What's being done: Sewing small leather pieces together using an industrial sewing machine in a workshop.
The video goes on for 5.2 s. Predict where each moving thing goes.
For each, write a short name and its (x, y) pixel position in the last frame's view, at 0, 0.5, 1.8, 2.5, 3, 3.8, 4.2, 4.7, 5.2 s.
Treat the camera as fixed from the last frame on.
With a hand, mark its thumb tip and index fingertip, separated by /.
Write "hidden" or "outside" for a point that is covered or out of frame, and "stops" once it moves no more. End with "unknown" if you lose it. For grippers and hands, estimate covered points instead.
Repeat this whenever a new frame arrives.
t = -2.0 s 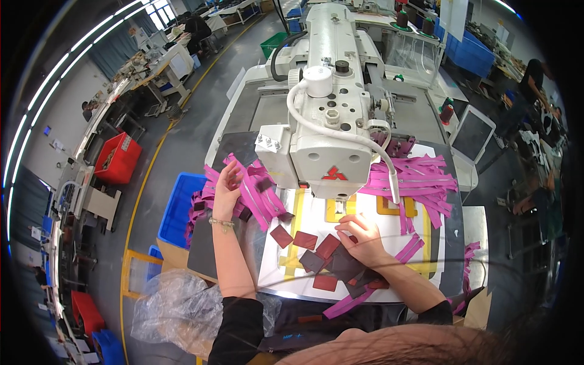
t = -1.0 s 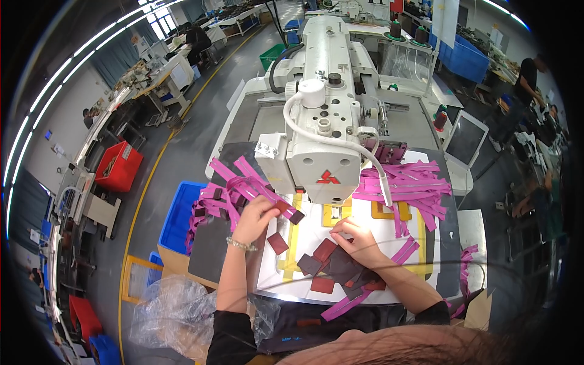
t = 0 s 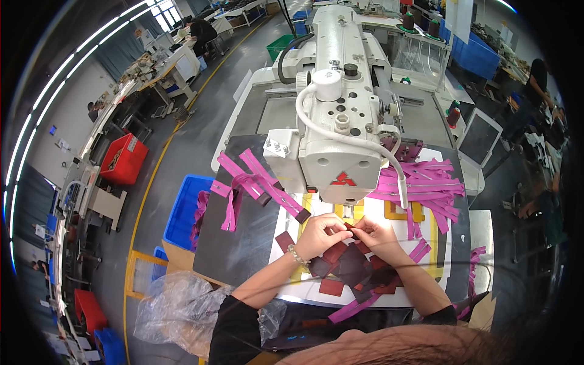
small red and dark brown leather piece: (349, 227) (346, 224) (345, 222) (345, 223) (345, 222) (349, 212) stops
left hand: (349, 235)/(347, 233) (343, 227)/(340, 229) (341, 225)/(334, 226) (339, 225)/(329, 230) (338, 225)/(336, 230) (338, 224)/(338, 213) (340, 229)/(343, 217) (343, 228)/(345, 215) (335, 230)/(340, 215)
right hand: (353, 231)/(354, 233) (350, 234)/(349, 224) (349, 229)/(348, 227) (349, 228)/(347, 225) (350, 228)/(351, 224) (351, 213)/(355, 220) (349, 209)/(351, 217) (350, 211)/(356, 219) (371, 225)/(355, 215)

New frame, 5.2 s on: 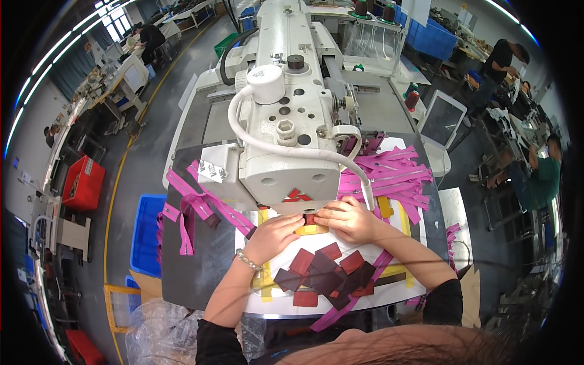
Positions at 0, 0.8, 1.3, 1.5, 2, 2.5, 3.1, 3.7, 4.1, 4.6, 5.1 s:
pink zipper: hidden hidden hidden (382, 187) (340, 213) (352, 205) (315, 226) hidden hidden hidden hidden
left hand: (299, 238)/(302, 220) (297, 239)/(303, 224) (297, 237)/(302, 222) (297, 237)/(302, 222) (299, 237)/(303, 221) (303, 240)/(307, 220) (312, 258)/(318, 234) (314, 258)/(319, 235) (312, 261)/(316, 241) (309, 264)/(313, 240) (313, 257)/(318, 234)
right hand: (336, 226)/(318, 219) (333, 233)/(322, 223) (375, 184)/(376, 177) (377, 185)/(378, 179) (341, 215)/(339, 209) (331, 223)/(327, 202) (348, 227)/(335, 222) (351, 229)/(336, 221) (347, 229)/(334, 214) (333, 230)/(310, 220) (344, 231)/(335, 225)

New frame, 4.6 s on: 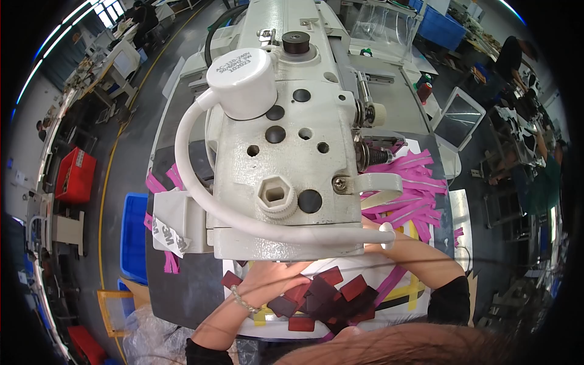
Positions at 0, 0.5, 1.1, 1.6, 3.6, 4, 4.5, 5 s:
left hand: (304, 284)/(310, 258) (309, 278)/(315, 253) (309, 281)/(311, 263) (304, 278)/(308, 263) (310, 279)/(318, 257) (296, 259)/(300, 242) (294, 258)/(303, 241) (292, 252)/(310, 240)
right hand: (333, 250)/(307, 240) (345, 249)/(335, 243) (351, 249)/(342, 239) (350, 252)/(338, 240) (342, 263)/(334, 255) (337, 258)/(330, 247) stops

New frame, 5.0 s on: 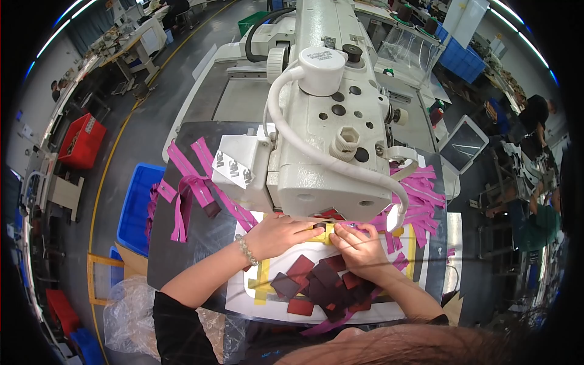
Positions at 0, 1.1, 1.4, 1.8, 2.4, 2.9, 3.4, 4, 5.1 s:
pink zipper: (365, 224) (368, 223) (364, 223) (364, 222) (364, 221) (362, 220) (361, 220) (361, 215) (355, 215)
left hand: (301, 237)/(320, 228) (303, 241)/(309, 220) (302, 243)/(314, 223) (303, 243)/(312, 224) (303, 240)/(313, 221) (302, 238)/(311, 220) (300, 237)/(310, 219) (296, 229)/(292, 207) (278, 264)/(274, 217)
right hand: (343, 247)/(335, 236) (328, 241)/(326, 224) (328, 242)/(326, 226) (330, 244)/(326, 228) (329, 243)/(326, 226) (325, 243)/(324, 229) (324, 241)/(323, 229) (324, 242)/(330, 232) (329, 238)/(330, 234)

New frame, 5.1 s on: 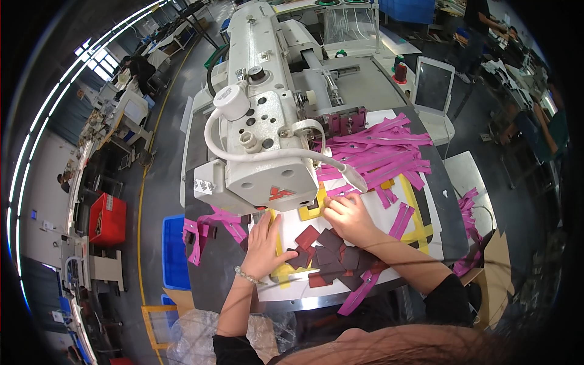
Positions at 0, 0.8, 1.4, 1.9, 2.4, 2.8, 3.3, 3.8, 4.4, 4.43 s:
small red and dark brown leather piece: hidden (313, 206) (318, 206) (331, 215) (349, 198) (340, 208) (340, 238) (322, 228) stops
pink zipper: (345, 189) (331, 202) (337, 202) (346, 221) (365, 196) (361, 211) (374, 255) (365, 252) stops
left hand: (296, 255)/(277, 216) (308, 228)/(291, 203) (311, 224)/(301, 221) (308, 221)/(303, 210) (320, 222)/(316, 210) (320, 222)/(317, 203) (322, 238)/(319, 205) (309, 221)/(310, 203) (314, 225)/(313, 214) (314, 225)/(313, 214)
right hand: (331, 218)/(329, 214) (327, 195)/(325, 178) (337, 202)/(342, 194) (335, 221)/(343, 229) (358, 201)/(369, 201) (352, 209)/(359, 216) (359, 261)/(353, 263) (334, 242)/(330, 248) stops

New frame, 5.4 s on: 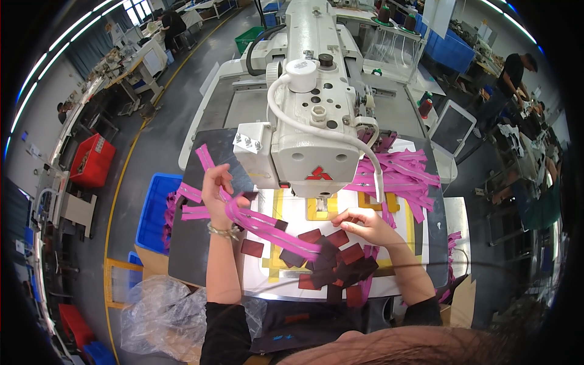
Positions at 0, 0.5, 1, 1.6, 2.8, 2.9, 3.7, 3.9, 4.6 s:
small red and dark brown leather piece: (327, 253) (270, 228) stops
pink zipper: (260, 227) (228, 212) (204, 213) stops
pink zipper: (371, 255) (371, 255) (345, 320) (346, 321) (442, 288) (421, 265) (360, 232) stops
small red and dark brown leather piece: hidden hidden hidden hidden (327, 298) (331, 297) (233, 241) (257, 240) hidden
left hand: (247, 192)/(229, 168) (180, 181)/(164, 185) (315, 281)/(329, 268) (347, 298)/(353, 289) (324, 297)/(334, 295) (325, 295)/(337, 293) (233, 243)/(238, 237) (257, 240)/(264, 236) (328, 246)/(339, 237)
right hand: (343, 226)/(337, 223) (346, 221)/(341, 219) (349, 315)/(366, 301) (331, 327)/(330, 314) (418, 292)/(411, 280) (385, 270)/(380, 261) (330, 302)/(316, 281) (330, 293)/(320, 273) (347, 225)/(347, 229)

